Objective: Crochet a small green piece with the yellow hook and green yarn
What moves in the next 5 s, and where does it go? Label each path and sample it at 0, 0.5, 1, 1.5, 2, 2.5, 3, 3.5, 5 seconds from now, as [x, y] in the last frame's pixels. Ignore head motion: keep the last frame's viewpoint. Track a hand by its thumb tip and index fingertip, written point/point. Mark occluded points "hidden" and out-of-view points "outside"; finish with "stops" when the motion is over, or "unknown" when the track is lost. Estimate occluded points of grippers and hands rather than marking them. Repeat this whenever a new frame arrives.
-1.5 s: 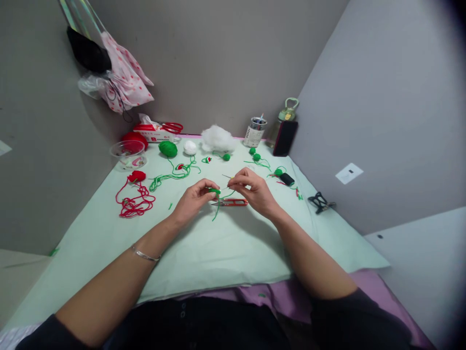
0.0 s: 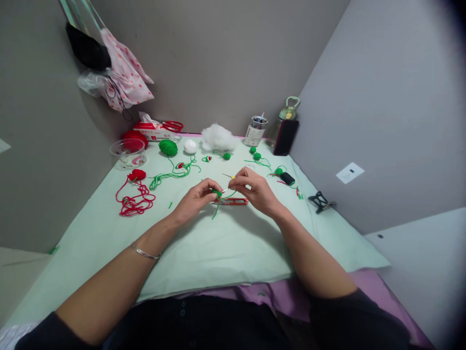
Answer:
right hand: [234, 185]/[228, 189] [230, 191]/[225, 194] [231, 191]/[226, 193] [232, 190]/[228, 193] [232, 191]/[228, 193] [229, 194]/[225, 195] [227, 191]/[223, 191] [223, 196]/[218, 201] [228, 182]/[229, 183]

